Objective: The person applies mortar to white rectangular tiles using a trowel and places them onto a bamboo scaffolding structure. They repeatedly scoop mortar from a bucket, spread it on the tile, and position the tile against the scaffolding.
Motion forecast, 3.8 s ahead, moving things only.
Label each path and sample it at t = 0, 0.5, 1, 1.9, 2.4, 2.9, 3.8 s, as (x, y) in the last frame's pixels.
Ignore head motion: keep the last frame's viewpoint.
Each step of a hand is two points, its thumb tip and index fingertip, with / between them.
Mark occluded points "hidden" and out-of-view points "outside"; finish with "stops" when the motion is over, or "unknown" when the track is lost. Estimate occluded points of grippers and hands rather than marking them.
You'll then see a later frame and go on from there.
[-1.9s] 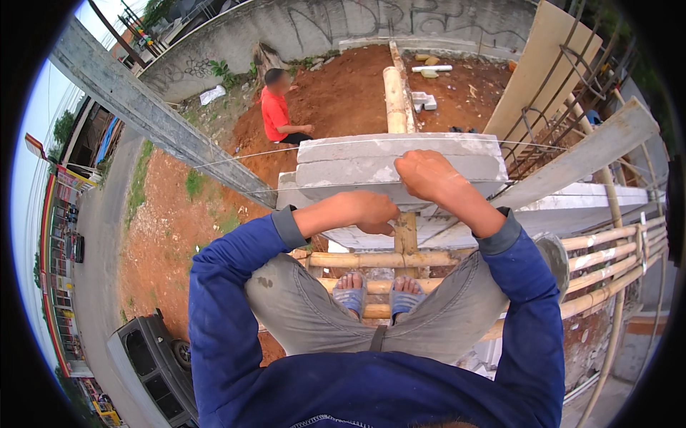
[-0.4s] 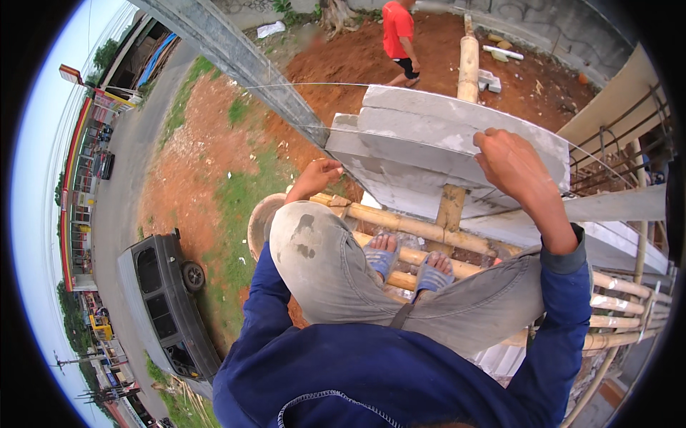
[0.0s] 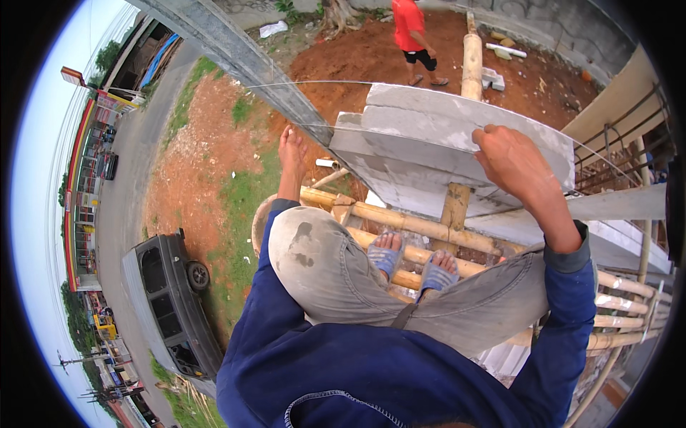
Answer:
left hand: (291, 129)/(291, 126) (292, 121)/(293, 119) (251, 90)/(251, 82) (251, 89)/(253, 82) (235, 98)/(234, 94) outside outside
right hand: (483, 150)/(489, 150) (480, 156)/(487, 153) (479, 159)/(482, 151) (477, 160)/(477, 149) (474, 159)/(481, 153) (460, 150)/(462, 146) (442, 157)/(439, 149)

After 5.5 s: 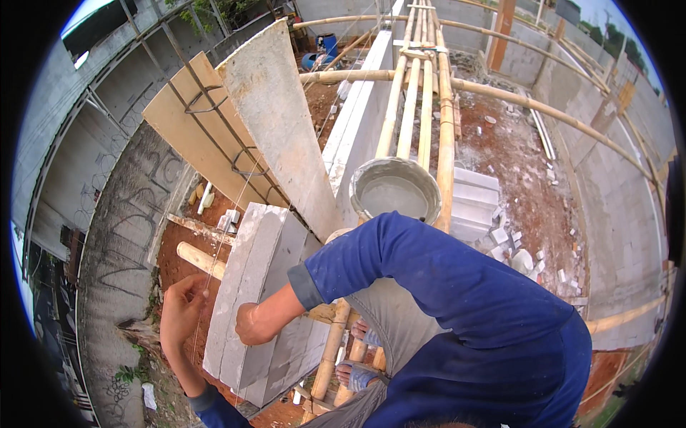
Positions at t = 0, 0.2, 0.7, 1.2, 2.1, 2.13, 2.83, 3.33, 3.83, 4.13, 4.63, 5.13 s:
left hand: (204, 295)/(206, 280) (210, 296)/(211, 279) (208, 294)/(209, 277) (128, 308)/(124, 289) (100, 340)/(93, 320) (100, 340)/(93, 320) (105, 336)/(102, 319) (109, 334)/(107, 319) (111, 333)/(109, 318) (112, 333)/(110, 319) (122, 319)/(120, 303) (218, 321)/(214, 307)

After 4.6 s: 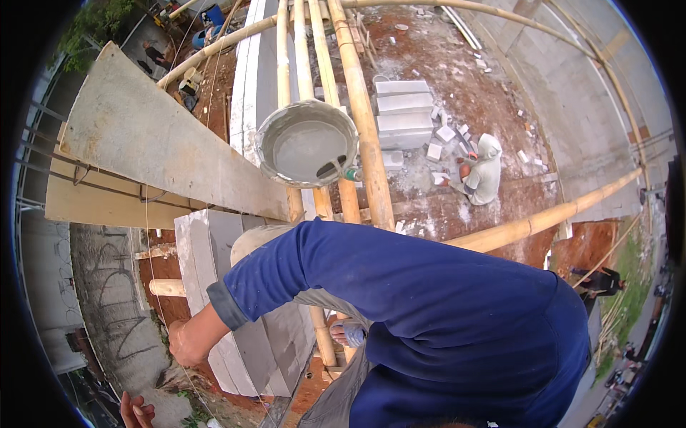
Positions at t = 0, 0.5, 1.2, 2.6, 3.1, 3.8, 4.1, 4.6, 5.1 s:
left hand: (134, 409)/(125, 396) (194, 364)/(185, 351) (259, 347)/(259, 347) (255, 359)/(258, 355) (258, 355)/(262, 354) (261, 354)/(263, 354) (260, 355)/(263, 356) stops
right hand: (200, 352)/(198, 350) (242, 271)/(252, 263) (437, 225)/(442, 224) (445, 243)/(448, 243) stops

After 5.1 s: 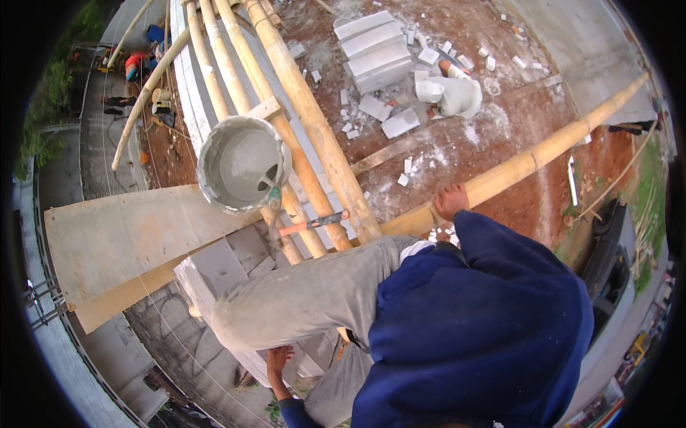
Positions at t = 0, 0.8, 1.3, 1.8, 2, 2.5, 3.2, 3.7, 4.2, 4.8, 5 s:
green-handled metal trowel: (271, 186) (271, 186) (271, 186) (271, 186) (271, 186) (271, 186) (271, 186) (222, 156) (258, 144) (245, 148) (250, 157)
left hand: (286, 344)/(288, 343) (291, 347)/(292, 344) (291, 345)/(291, 342) (293, 346)/(294, 344) (293, 345)/(294, 344) (283, 330)/(280, 326) (261, 358)/(253, 349) (272, 356)/(266, 347) (271, 346)/(267, 339) (274, 337)/(271, 331) (274, 336)/(270, 329)
right hand: (436, 197)/(442, 194) (435, 198)/(441, 196) (435, 198)/(441, 195) (436, 198)/(441, 195) (436, 198)/(442, 194) (440, 193)/(446, 188) (276, 202)/(267, 193) (232, 142)/(230, 139) (281, 141)/(282, 131) (263, 150)/(263, 144) (273, 163)/(274, 153)

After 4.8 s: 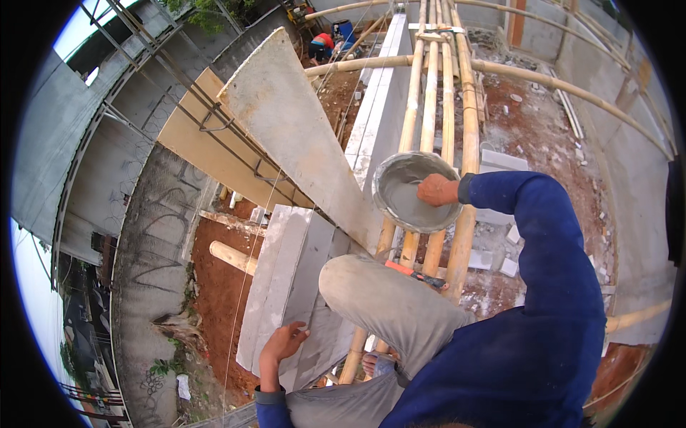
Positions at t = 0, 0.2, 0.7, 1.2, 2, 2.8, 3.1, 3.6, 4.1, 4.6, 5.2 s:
green-handled metal trowel: (417, 184) (413, 193) (416, 180) (430, 196) (426, 193) (426, 194) (433, 205) (425, 185) (431, 206) (418, 180) (429, 204)
right hand: (428, 197)/(430, 193) (427, 212)/(430, 206) (431, 179)/(436, 170) (442, 205)/(444, 199) (442, 201)/(442, 197) (443, 204)/(443, 198) (439, 213)/(447, 206) (441, 195)/(442, 191) (428, 217)/(439, 215) (435, 187)/(441, 185) (433, 217)/(443, 212)

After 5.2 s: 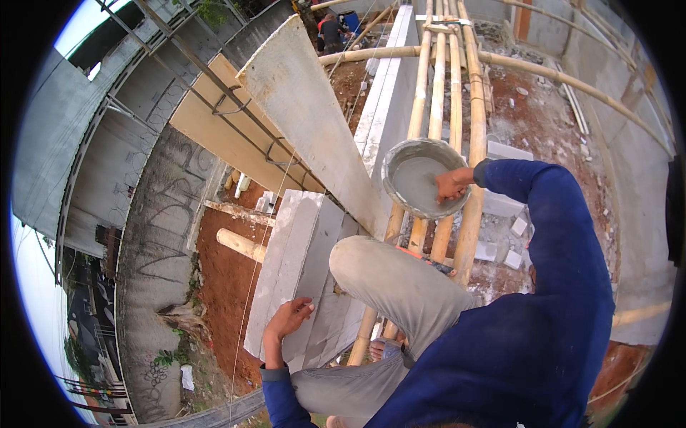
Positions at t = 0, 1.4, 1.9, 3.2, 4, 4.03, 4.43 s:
green-handled metal trowel: (438, 190) (423, 170) (433, 177) (434, 182) (436, 191) (438, 193) (411, 173)
right hand: (442, 203)/(452, 199) (444, 174)/(444, 172) (448, 188)/(446, 187) (450, 197)/(453, 194) (448, 196)/(453, 196) (447, 192)/(452, 192) (425, 181)/(429, 182)

